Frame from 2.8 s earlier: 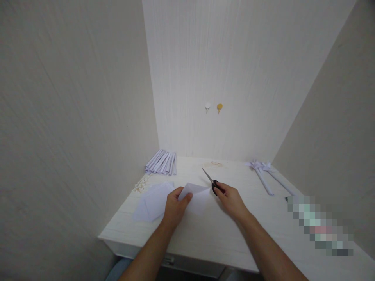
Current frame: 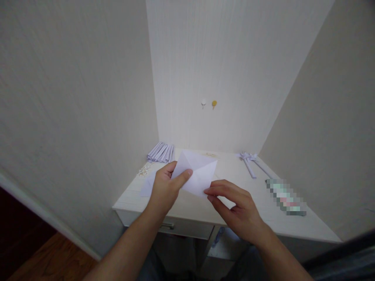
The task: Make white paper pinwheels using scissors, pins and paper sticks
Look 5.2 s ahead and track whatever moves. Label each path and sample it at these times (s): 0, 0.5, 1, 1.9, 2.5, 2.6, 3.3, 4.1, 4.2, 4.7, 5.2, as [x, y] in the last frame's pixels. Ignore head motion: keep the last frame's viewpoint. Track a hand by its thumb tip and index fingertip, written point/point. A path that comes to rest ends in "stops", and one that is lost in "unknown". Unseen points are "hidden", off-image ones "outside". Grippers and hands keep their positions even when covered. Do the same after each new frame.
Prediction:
creased white paper square: [195, 173] [195, 174] [196, 177] [198, 177] [198, 177] [198, 177] [201, 183] [196, 180] [196, 181] [199, 181] [200, 183]
left hand: [193, 171]/[191, 169] [196, 177]/[192, 167] [200, 176]/[199, 173] [202, 176]/[202, 173] [203, 176]/[203, 175] [203, 176]/[202, 177] [202, 179]/[192, 168] [200, 178]/[200, 173] [201, 179]/[201, 174] [205, 181]/[205, 176] [206, 181]/[205, 174]
right hand: [210, 196]/[203, 194] [211, 193]/[210, 194] [215, 192]/[217, 191] [218, 186]/[222, 185] [217, 184]/[224, 186] [217, 184]/[224, 186] [219, 181]/[222, 177] [216, 200]/[212, 199] [216, 200]/[212, 199] [214, 200]/[214, 203] [216, 199]/[217, 200]

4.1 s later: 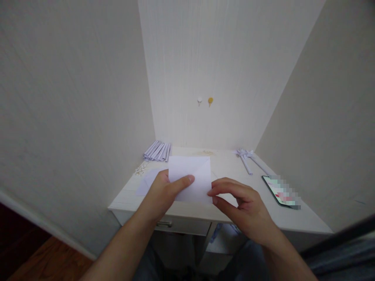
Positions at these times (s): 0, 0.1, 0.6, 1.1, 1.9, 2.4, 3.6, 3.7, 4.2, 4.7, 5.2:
creased white paper square: [190, 178] [191, 179] [194, 179] [194, 180] [196, 181] [200, 193] [196, 182] [197, 182] [200, 179] [204, 180] [202, 177]
left hand: [194, 176]/[195, 171] [196, 177]/[196, 172] [199, 178]/[200, 173] [201, 178]/[200, 171] [200, 180]/[200, 176] [204, 192]/[203, 192] [201, 181]/[202, 176] [202, 182]/[203, 176] [207, 184]/[203, 178] [207, 180]/[205, 179] [205, 175]/[203, 178]
right hand: [211, 197]/[207, 196] [211, 197]/[207, 197] [209, 197]/[209, 200] [211, 196]/[211, 197] [211, 195]/[215, 195] [219, 185]/[228, 179] [217, 201]/[214, 201] [217, 201]/[214, 202] [216, 197]/[215, 199] [215, 198]/[216, 198] [215, 197]/[213, 197]

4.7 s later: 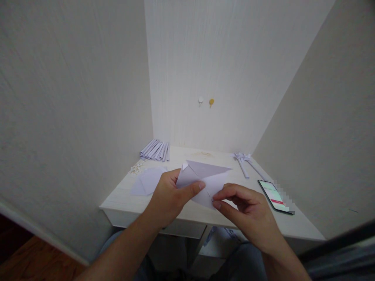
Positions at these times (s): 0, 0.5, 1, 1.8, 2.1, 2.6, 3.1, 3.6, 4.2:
creased white paper square: [203, 183] [201, 179] [200, 180] [200, 180] [199, 182] [197, 191] [197, 182] [195, 184] [205, 177]
left hand: [206, 182]/[204, 181] [204, 177]/[202, 180] [203, 179]/[201, 181] [203, 178]/[201, 180] [204, 179]/[200, 182] [201, 189]/[197, 190] [202, 182]/[199, 181] [200, 186]/[202, 179] [207, 179]/[207, 173]
right hand: [213, 201]/[214, 202] [214, 200]/[212, 200] [211, 198]/[208, 201] [212, 198]/[208, 201] [210, 199]/[210, 194] [214, 193]/[220, 185] [210, 190]/[215, 190] [216, 207]/[209, 205] [218, 200]/[218, 200]

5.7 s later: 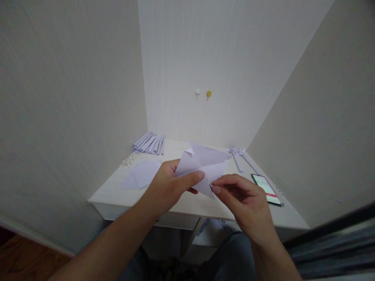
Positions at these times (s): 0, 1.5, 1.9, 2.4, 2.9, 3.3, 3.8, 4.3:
creased white paper square: [202, 169] [193, 174] [193, 173] [193, 171] [196, 172] [196, 173] [193, 176] [184, 182]
left hand: [207, 173]/[205, 174] [197, 172]/[195, 177] [196, 172]/[193, 176] [197, 172]/[197, 169] [199, 171]/[197, 170] [200, 173]/[197, 174] [198, 175]/[196, 174] [188, 181]/[187, 183]
right hand: [211, 188]/[213, 186] [208, 191]/[208, 189] [208, 191]/[207, 194] [210, 190]/[211, 190] [212, 194]/[212, 197] [213, 197]/[213, 200] [212, 196]/[210, 197] [200, 199]/[199, 200]

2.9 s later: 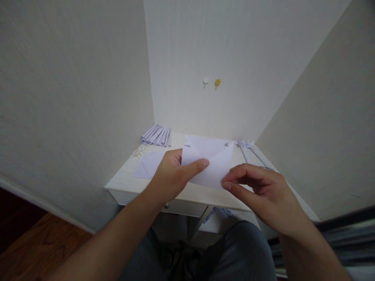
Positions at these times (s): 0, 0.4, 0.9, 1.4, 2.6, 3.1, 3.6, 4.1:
creased white paper square: [207, 162] [208, 163] [204, 166] [194, 172] [196, 174] [195, 172] [198, 172] [198, 171]
left hand: [211, 160]/[208, 160] [213, 162]/[209, 163] [209, 164]/[206, 164] [199, 170]/[197, 172] [200, 173]/[199, 174] [200, 170]/[199, 172] stops
right hand: [224, 183]/[224, 185] [226, 186]/[225, 188] [223, 185]/[222, 186] [210, 188]/[209, 189] [213, 190]/[213, 192] [212, 187]/[214, 188] [214, 186]/[220, 188] [213, 184]/[217, 185]

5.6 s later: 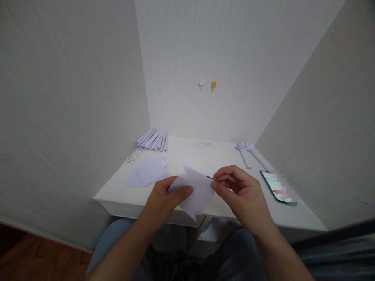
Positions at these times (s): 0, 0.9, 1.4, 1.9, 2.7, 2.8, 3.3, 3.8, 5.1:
black-handled scissors: [209, 177] [209, 177] [208, 182] [221, 197] hidden hidden hidden [245, 221] hidden
creased white paper square: [193, 190] [182, 186] [185, 160] [183, 162] [179, 168] [180, 167] [181, 167] hidden [196, 181]
left hand: [194, 186]/[192, 187] [187, 184]/[185, 184] [186, 160]/[187, 160] [184, 160]/[185, 164] [183, 165]/[186, 175] [183, 164]/[186, 174] [183, 164]/[187, 170] unknown
right hand: [212, 182]/[214, 178] [208, 186]/[209, 184] [203, 182]/[209, 185] [213, 224]/[219, 220] [213, 243]/[227, 242] [213, 242]/[227, 242] [214, 238]/[230, 241] [220, 223]/[229, 221] [210, 192]/[221, 194]

